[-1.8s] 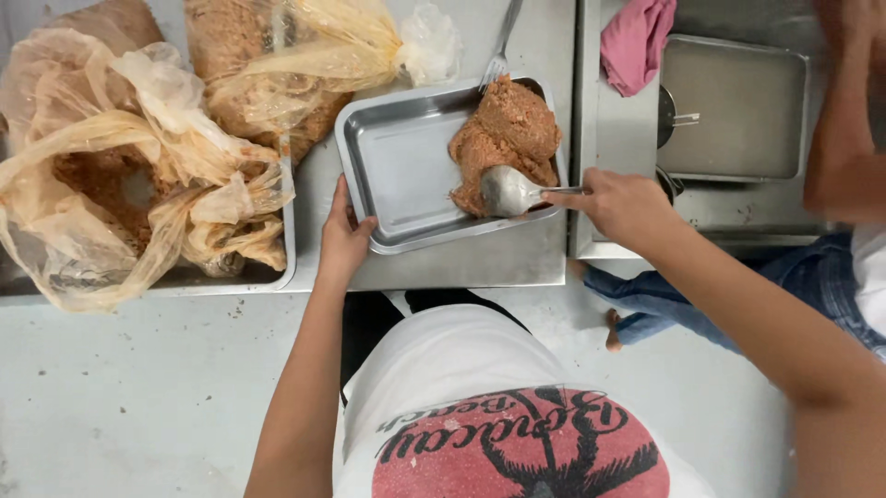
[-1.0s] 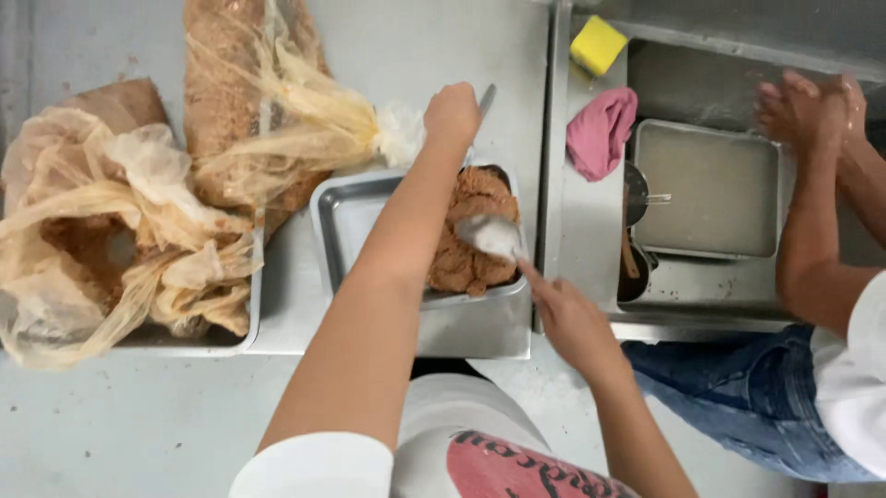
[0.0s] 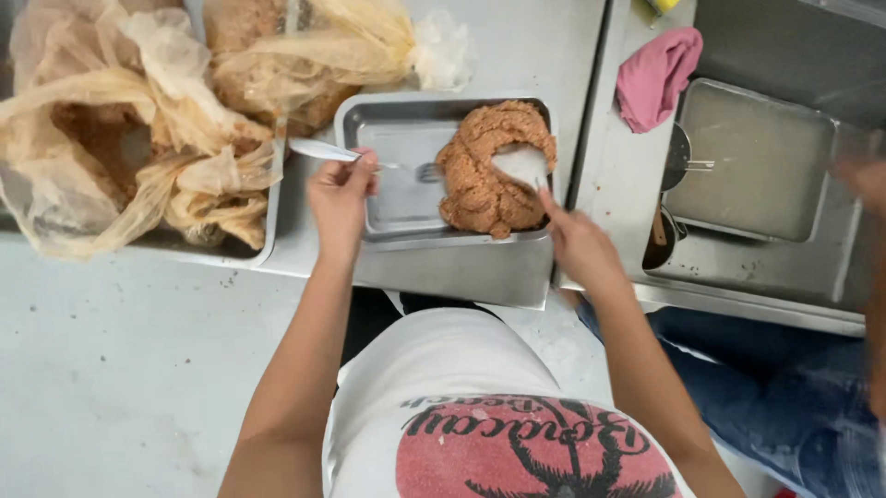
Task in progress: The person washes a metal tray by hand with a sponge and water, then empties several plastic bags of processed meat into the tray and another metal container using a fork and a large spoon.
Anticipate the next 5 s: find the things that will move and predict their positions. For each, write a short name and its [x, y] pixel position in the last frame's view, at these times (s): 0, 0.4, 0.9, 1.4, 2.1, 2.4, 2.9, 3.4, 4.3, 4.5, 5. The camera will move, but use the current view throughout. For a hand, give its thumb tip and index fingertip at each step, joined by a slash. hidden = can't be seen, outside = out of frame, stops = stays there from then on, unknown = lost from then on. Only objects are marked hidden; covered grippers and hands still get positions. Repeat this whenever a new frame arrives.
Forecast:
large metal serving spoon: [537, 180] [595, 200] [587, 186] [181, 171] [85, 88] [124, 99] [148, 131] [126, 167] [267, 206] [463, 236] [549, 194]
metal fork: [371, 162] [433, 190] [424, 199] stops
open plastic bag of ground meat: [104, 125] [104, 125] [104, 125] [139, 120] [132, 100] [121, 105] [164, 112] [112, 101] [130, 108] [125, 117] [113, 113]
left hand: [372, 157]/[369, 153] [425, 181]/[428, 191] [430, 256]/[423, 236] [54, 145]/outside outside/[11, 74] outside [47, 164]/[8, 95] outside outside outside outside
right hand: [552, 229]/[538, 193] [605, 258]/[603, 219] [601, 256]/[597, 217] [237, 231]/[221, 191] [106, 131]/[96, 98] [163, 149]/[148, 113] [162, 174]/[172, 156] [129, 165]/[129, 153] [286, 240]/[272, 190] [464, 267]/[472, 224] [529, 259]/[547, 226]

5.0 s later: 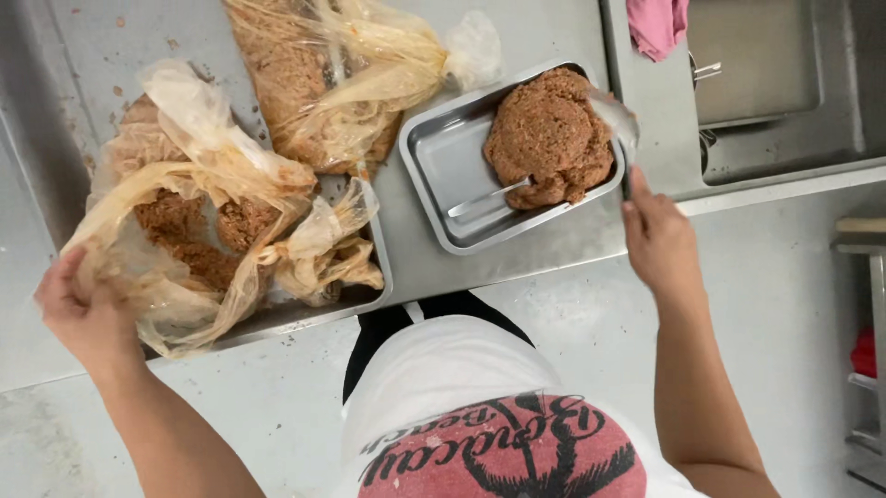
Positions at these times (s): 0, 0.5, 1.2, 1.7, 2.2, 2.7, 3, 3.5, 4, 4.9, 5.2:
large metal serving spoon: [627, 142] [508, 153] [225, 197] [255, 197] [236, 241] [242, 268] [251, 269] [296, 241] [609, 137] [525, 144] [548, 162]
open plastic bag of ground meat: [187, 214] [191, 213] [183, 205] [191, 214] [186, 206] [139, 238] [163, 223] [158, 209] [186, 196] [189, 210] [189, 210]
left hand: [98, 291]/[81, 249] [146, 271]/[139, 257] [197, 306]/[124, 282] [158, 282]/[159, 262] [187, 284]/[167, 257] [102, 318]/[60, 276] [62, 279]/[69, 268] [129, 259]/[81, 226] [203, 229]/[164, 201] [426, 207]/[398, 177] [426, 207]/[395, 180]
right hand: [629, 206]/[634, 172] [553, 231]/[532, 195] [282, 241]/[267, 227] [295, 245]/[291, 219] [277, 263]/[281, 256] [255, 264]/[243, 260] [271, 269]/[248, 261] [322, 250]/[296, 233] [615, 181]/[611, 175] [582, 159]/[581, 170] [603, 179]/[575, 176]

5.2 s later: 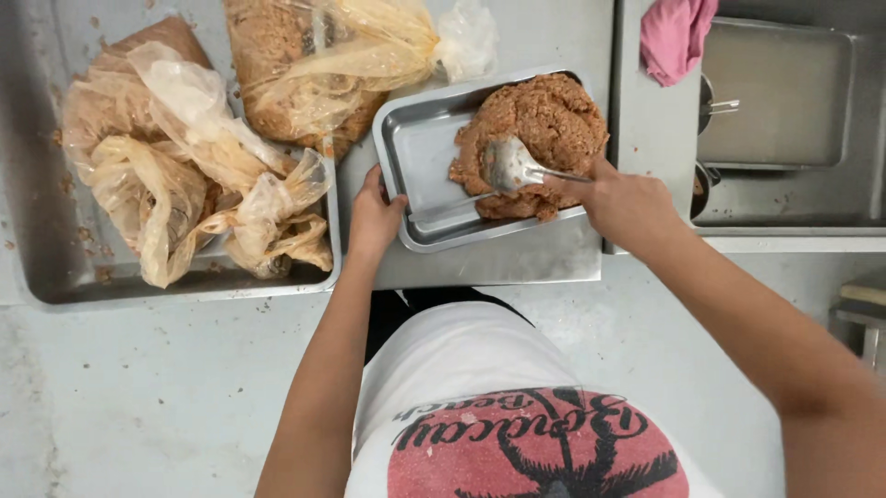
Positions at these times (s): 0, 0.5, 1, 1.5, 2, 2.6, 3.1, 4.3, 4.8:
large metal serving spoon: [533, 170] [570, 163] [626, 133] [626, 171] [619, 198] [587, 171] [607, 155] [330, 199] [162, 128]
open plastic bag of ground meat: [152, 159] [152, 159] [152, 159] [152, 159] [149, 158] [183, 160] [183, 160] [113, 172] [58, 207]
left hand: [406, 196]/[381, 162] [405, 194]/[382, 164] [409, 226]/[383, 188] [392, 239]/[390, 204] [197, 211]/[174, 181] [345, 227]/[346, 204] [437, 261]/[443, 243] [7, 240]/[22, 230] [8, 346]/outside
right hand: [585, 198]/[559, 189] [588, 211]/[578, 204] [620, 186]/[632, 149] [607, 237]/[624, 201] [581, 256]/[599, 229] [597, 214]/[594, 191] [648, 206]/[632, 175] [394, 260]/[364, 227] [192, 169]/[157, 129]

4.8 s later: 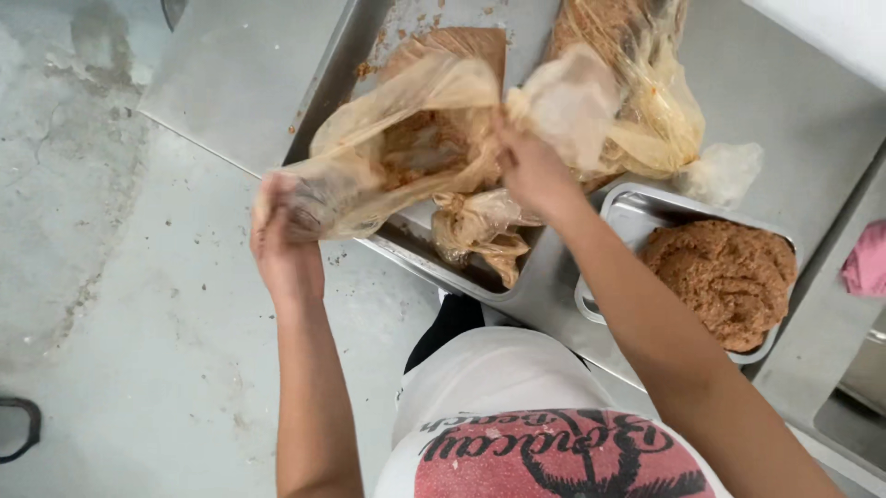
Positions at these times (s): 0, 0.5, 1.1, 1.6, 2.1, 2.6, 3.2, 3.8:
large metal serving spoon: [496, 116] [519, 122] [543, 120] [500, 94] [498, 94] [437, 126] [429, 144] [431, 188]
open plastic bag of ground meat: [415, 138] [451, 119] [452, 117] [426, 121] [415, 105] [423, 103] [421, 126] [417, 130]
left hand: [286, 210]/[276, 177] [415, 90]/[420, 83] [420, 87]/[413, 40] [386, 65]/[380, 82] [362, 28]/[382, 45] [409, 17]/[390, 20] [379, 181]/[357, 142] [370, 196]/[362, 161]
right hand: [495, 157]/[487, 113] [512, 148]/[517, 102] [545, 161]/[541, 124] [525, 140]/[504, 108] [545, 183]/[517, 140] [471, 188]/[453, 151] [448, 196]/[443, 172] [442, 192]/[433, 175]

